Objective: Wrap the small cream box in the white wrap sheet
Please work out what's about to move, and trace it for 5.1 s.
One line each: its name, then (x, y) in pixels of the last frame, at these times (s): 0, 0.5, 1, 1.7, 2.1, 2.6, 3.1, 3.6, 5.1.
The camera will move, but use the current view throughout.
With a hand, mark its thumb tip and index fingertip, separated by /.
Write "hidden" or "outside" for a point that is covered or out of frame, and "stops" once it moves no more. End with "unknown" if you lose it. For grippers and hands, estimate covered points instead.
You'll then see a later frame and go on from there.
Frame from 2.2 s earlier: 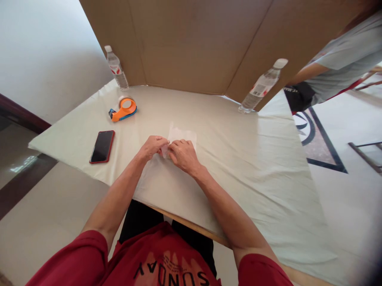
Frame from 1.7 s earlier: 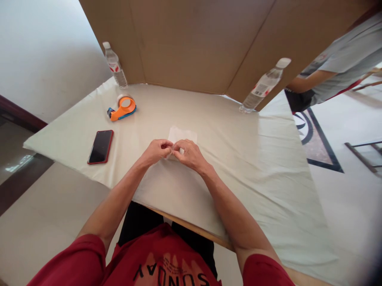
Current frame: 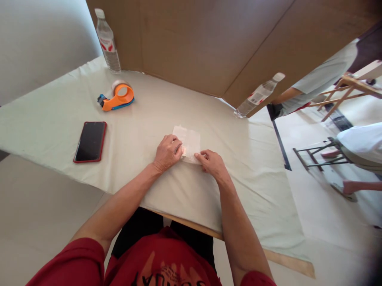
white wrap sheet: (187, 145) (187, 144) (183, 141) stops
left hand: (179, 147)/(182, 146) (178, 147)/(181, 147) (178, 147)/(181, 147) (180, 147)/(181, 148) (179, 148)/(181, 149) (178, 148)/(181, 148) (177, 149)/(181, 142) (180, 148)/(181, 142) (181, 150)/(183, 135)
right hand: (195, 154)/(197, 156) (193, 151)/(198, 156) (189, 151)/(192, 154) (184, 143)/(185, 146) (187, 147)/(182, 147) (185, 153)/(181, 146) stops

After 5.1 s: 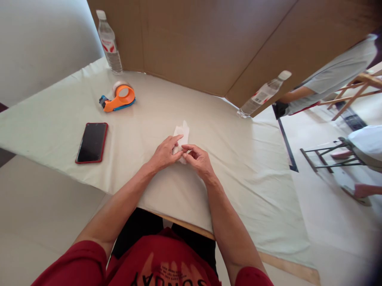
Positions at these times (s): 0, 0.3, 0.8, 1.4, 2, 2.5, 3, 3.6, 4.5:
white wrap sheet: (181, 141) (182, 142) (182, 142) (183, 142) (183, 143) (183, 144) (185, 143) (182, 148) (177, 156)
left hand: (182, 151)/(184, 136) (180, 152)/(183, 139) (179, 152)/(182, 140) (181, 152)/(181, 137) (181, 152)/(184, 138) (181, 153)/(186, 146) (182, 152)/(187, 147) (181, 152)/(177, 136) (176, 163)/(182, 145)
right hand: (183, 154)/(181, 148) (188, 149)/(187, 145) (191, 149)/(189, 146) (189, 145)/(188, 145) (184, 141)/(190, 135) (182, 134)/(186, 134) (186, 132)/(188, 133) (185, 139)/(185, 140) (176, 160)/(175, 157)

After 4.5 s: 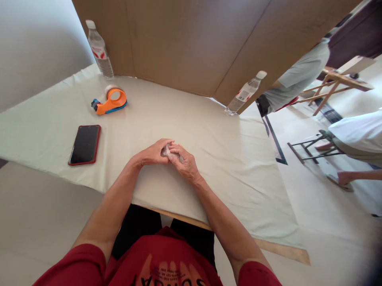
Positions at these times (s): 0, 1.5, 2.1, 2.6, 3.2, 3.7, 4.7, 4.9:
white wrap sheet: (170, 153) (177, 148) (177, 148) (178, 151) (178, 152) (178, 152) stops
left hand: (169, 159)/(174, 142) (174, 148)/(172, 145) (175, 149)/(174, 147) (177, 152)/(175, 149) (176, 153)/(175, 149) (178, 154)/(178, 152) (178, 148)/(176, 152) (177, 147)/(176, 153)
right hand: (169, 156)/(168, 153) (173, 152)/(180, 136) (175, 153)/(178, 144) (175, 156)/(177, 144) (176, 157)/(179, 146) (176, 158)/(178, 142) (182, 146)/(181, 148) (182, 146)/(181, 147)

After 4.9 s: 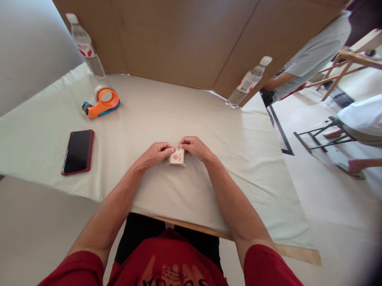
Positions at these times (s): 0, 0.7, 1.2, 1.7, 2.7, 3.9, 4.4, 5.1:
left hand: (174, 149)/(173, 154) (174, 150)/(173, 154) (177, 154)/(174, 140) (178, 155)/(176, 142) (178, 157)/(178, 145) (179, 158)/(180, 147) (179, 157)/(180, 149) (176, 155)/(180, 150)
right hand: (179, 147)/(179, 148) (177, 156)/(176, 144) (176, 157)/(178, 143) (176, 157)/(177, 146) (178, 149)/(179, 154) (181, 150)/(181, 155) stops

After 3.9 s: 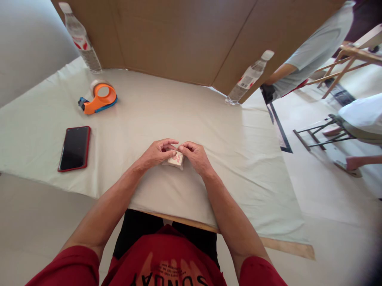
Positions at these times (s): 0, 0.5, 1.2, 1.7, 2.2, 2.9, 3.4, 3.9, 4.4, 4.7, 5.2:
left hand: (177, 154)/(179, 144) (177, 154)/(179, 145) (175, 152)/(178, 146) (168, 145)/(170, 137) (170, 150)/(171, 143) (171, 156)/(172, 154) (171, 157)/(172, 155) (172, 156)/(172, 154) stops
right hand: (179, 147)/(180, 152) (181, 147)/(181, 152) (181, 148)/(181, 153) (184, 146)/(183, 148) (182, 150)/(182, 146) (175, 145)/(174, 143) (176, 147)/(175, 147) (176, 147)/(177, 148) stops

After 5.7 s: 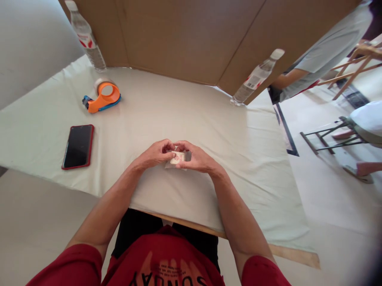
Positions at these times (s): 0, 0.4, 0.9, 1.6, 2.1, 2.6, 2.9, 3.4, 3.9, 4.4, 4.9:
left hand: (175, 155)/(173, 151) (174, 151)/(173, 147) (172, 152)/(176, 146) (172, 151)/(175, 145) (171, 149)/(173, 143) (160, 132)/(162, 135) (166, 145)/(166, 143) (167, 149)/(168, 148) (166, 151)/(168, 144) (169, 147)/(169, 141) (168, 150)/(172, 149)
right hand: (175, 166)/(172, 146) (174, 162)/(172, 141) (175, 159)/(171, 140) (172, 159)/(170, 143) (170, 160)/(172, 141) (189, 139)/(184, 138) (178, 154)/(177, 141) (174, 162)/(174, 139) (173, 161)/(173, 140) (170, 161)/(172, 140) (172, 158)/(172, 144)

